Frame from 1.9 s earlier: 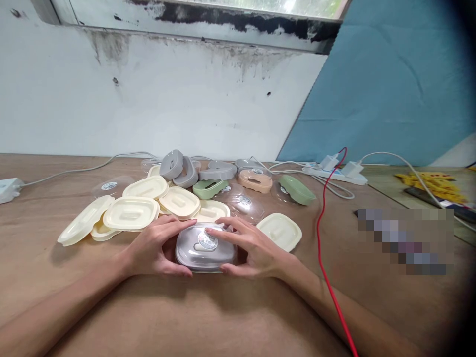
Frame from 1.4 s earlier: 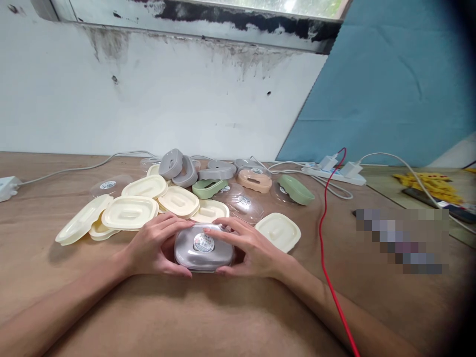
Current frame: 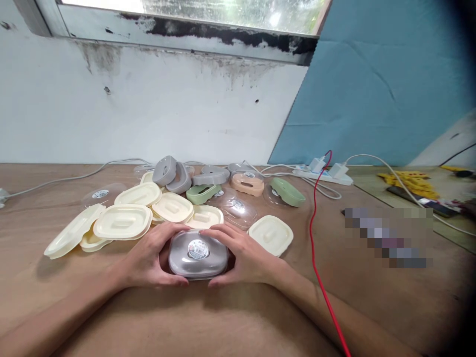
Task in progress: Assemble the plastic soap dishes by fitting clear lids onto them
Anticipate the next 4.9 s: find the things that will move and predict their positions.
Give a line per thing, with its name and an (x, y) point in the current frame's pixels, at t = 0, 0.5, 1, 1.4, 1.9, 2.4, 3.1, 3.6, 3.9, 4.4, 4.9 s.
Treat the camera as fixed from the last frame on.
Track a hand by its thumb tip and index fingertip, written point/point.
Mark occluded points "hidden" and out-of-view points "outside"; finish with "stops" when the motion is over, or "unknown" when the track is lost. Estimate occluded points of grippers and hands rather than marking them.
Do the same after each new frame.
grey soap dish with clear lid: (198, 255) (181, 250) (165, 240) (161, 231) (162, 230) (157, 227) stops
cream soap dish base: (205, 216) (205, 216) (205, 216) (209, 222) (211, 242) (209, 253) (207, 250) (209, 265) (205, 264) (211, 272) (211, 273)
green slotted soap tray: (203, 193) (203, 193) (203, 193) (203, 193) (203, 193) (200, 190) (224, 196) (215, 243) (210, 240) (215, 245) (213, 251)
left hand: (184, 281)/(190, 229) (165, 269)/(182, 228) (149, 254)/(170, 223) (148, 245)/(167, 216) (156, 251)/(178, 219) (180, 269)/(196, 260) (189, 264)/(194, 263) (187, 261)/(192, 262) (185, 259)/(193, 263) (190, 265)/(197, 264) (193, 260)/(195, 252)
right hand: (208, 291)/(199, 234) (226, 231)/(221, 217) (221, 241)/(214, 218) (212, 251)/(221, 238) (217, 245)/(217, 236) (207, 202)/(202, 189) (240, 208)/(241, 202) (233, 266)/(213, 232) (224, 273)/(210, 226) (223, 271)/(211, 231) (224, 284)/(209, 235)

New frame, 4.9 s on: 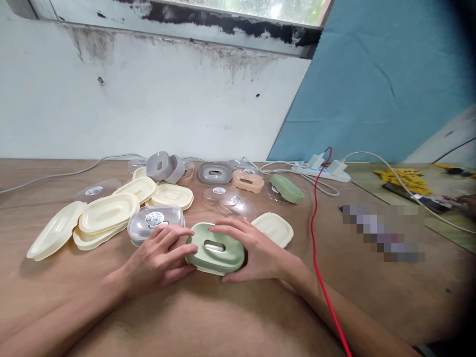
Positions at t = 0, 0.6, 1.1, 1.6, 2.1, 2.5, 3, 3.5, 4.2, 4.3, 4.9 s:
green slotted soap tray: (215, 249) (212, 249) (211, 247) (210, 247) (209, 248) (209, 248) (208, 251) (207, 252) (209, 251) (210, 249) (206, 228)
clear lid with sticker: (238, 206) (238, 206) (238, 209) (246, 204) (214, 235) (210, 240) (210, 247) (210, 246) (209, 245) (210, 243) (206, 222)
left hand: (193, 258)/(196, 250) (192, 264)/(196, 256) (192, 263)/(192, 257) (191, 263)/(192, 258) (193, 261)/(186, 240) (191, 259)/(196, 228) (194, 266)/(195, 230) (195, 268)/(193, 229) (192, 260)/(198, 234) (192, 257)/(197, 229) (187, 243)/(188, 223)
right hand: (225, 281)/(209, 232) (217, 279)/(199, 239) (234, 221)/(233, 202) (248, 202)/(253, 191) (230, 259)/(226, 224) (228, 264)/(215, 225) (228, 271)/(216, 229) (228, 272)/(215, 230) (225, 279)/(212, 228) (226, 273)/(213, 226) (221, 244)/(217, 206)

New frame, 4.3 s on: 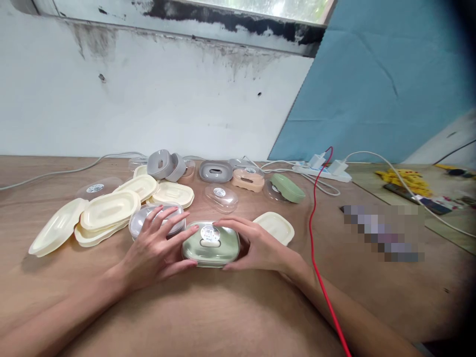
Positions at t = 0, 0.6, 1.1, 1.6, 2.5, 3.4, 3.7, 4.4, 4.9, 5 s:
grey soap dish with clear lid: (157, 221) (151, 223) (130, 226) stops
green slotted soap tray: (210, 247) (207, 226) (191, 223) (192, 215) stops
clear lid with sticker: (210, 241) (207, 220) (191, 218) (191, 210) stops
cream soap dish base: (274, 228) (274, 228) (263, 236) (261, 236) (232, 260) (220, 253) (220, 253) (220, 272) stops
green slotted soap tray: (288, 187) (288, 187) (288, 187) (288, 187) (288, 187) (280, 188) (260, 202) (222, 249) stops
left hand: (192, 255)/(197, 227) (188, 241)/(189, 222) (182, 235)/(192, 223) (178, 233)/(188, 223) (203, 302)/(222, 278) (190, 269)/(206, 271) (191, 266)/(205, 268) (192, 266)/(202, 241) (196, 266)/(204, 253) (196, 267)/(204, 253)
right hand: (225, 271)/(213, 225) (221, 242)/(217, 205) (235, 234)/(234, 202) (259, 226)/(247, 213) (236, 223)/(229, 208) (274, 194)/(283, 195) (268, 209)/(269, 195) (241, 277)/(224, 226) (236, 280)/(217, 227) (235, 280)/(214, 229)

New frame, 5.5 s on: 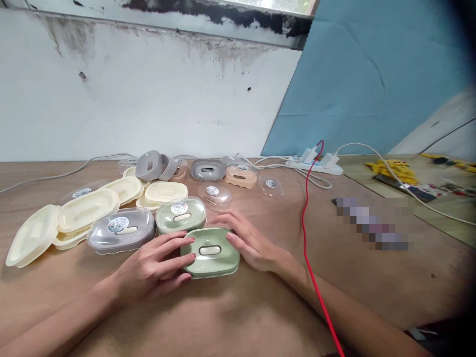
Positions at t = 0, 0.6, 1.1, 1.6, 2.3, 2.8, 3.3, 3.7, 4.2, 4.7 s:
grey soap dish with clear lid: (120, 230) (120, 230) (120, 230) (120, 230) (120, 230) (120, 230) (120, 230) (120, 230) (120, 230) (111, 235)
green slotted soap tray: (210, 252) (210, 252) (209, 252) (209, 253) (209, 253) (209, 253) (210, 253) (235, 215) (225, 206) (213, 204)
clear lid with sticker: (214, 196) (229, 203) (234, 205) (223, 226) (211, 247) (210, 248) (210, 248) (236, 209) (226, 201) (214, 199)
left hand: (184, 269)/(195, 260) (184, 270)/(194, 261) (183, 269)/(194, 260) (184, 270)/(181, 253) (183, 269)/(191, 244) (183, 268)/(195, 241) (185, 269)/(190, 241) (175, 247)/(184, 238) (175, 248)/(188, 234) (176, 245)/(183, 240)
right hand: (226, 237)/(210, 225) (237, 204)/(235, 190) (236, 206)/(237, 196) (234, 234)/(227, 214) (225, 277)/(211, 223) (219, 281)/(205, 227) (222, 282)/(205, 230) (236, 228)/(235, 202) (239, 223)/(235, 200) (234, 212)/(228, 194)

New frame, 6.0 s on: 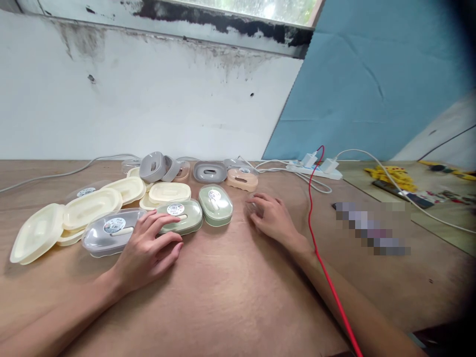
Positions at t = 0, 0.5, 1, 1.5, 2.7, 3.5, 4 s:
clear lid with sticker: (257, 207) (286, 217) stops
peach slotted soap tray: (242, 179) (242, 180) (246, 190) (251, 188) (203, 258) (199, 259) (201, 254)
left hand: (176, 240)/(181, 242) (175, 240)/(180, 244) (175, 240)/(179, 245) (176, 240)/(179, 244) (184, 277)/(194, 265) (182, 276)/(196, 264) (181, 271)/(196, 260)
right hand: (254, 211)/(246, 202) (250, 200)/(246, 186) (250, 203)/(248, 198) (266, 190)/(263, 193) (256, 200)/(258, 190) (184, 189)/(182, 186) (189, 193)/(183, 190)

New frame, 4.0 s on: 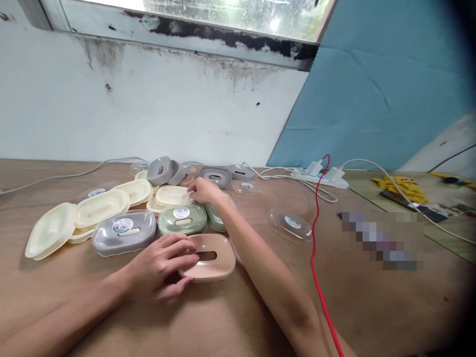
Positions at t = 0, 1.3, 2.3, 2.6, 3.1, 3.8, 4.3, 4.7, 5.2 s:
clear lid with sticker: (290, 225) (290, 225) (290, 225) (290, 225) (290, 225) (290, 225) (290, 225) (276, 217) (250, 216)
cream soap dish base: (175, 195) (248, 265) (206, 292) (210, 295) (217, 285) (210, 288) hidden hidden hidden
left hand: (186, 273)/(200, 263) (191, 284)/(205, 264) (199, 296)/(206, 263) (201, 303)/(207, 263) (196, 287)/(206, 263) (195, 286)/(211, 268) (192, 282)/(209, 273) (195, 283)/(210, 267) (194, 282)/(208, 260)
right hand: (194, 197)/(188, 194) (246, 223)/(244, 214) (228, 246)/(220, 243) (236, 229)/(225, 227) (226, 289)/(210, 236) (217, 297)/(209, 240) (236, 233)/(230, 214) (265, 226)/(267, 200) (242, 226)/(245, 208)

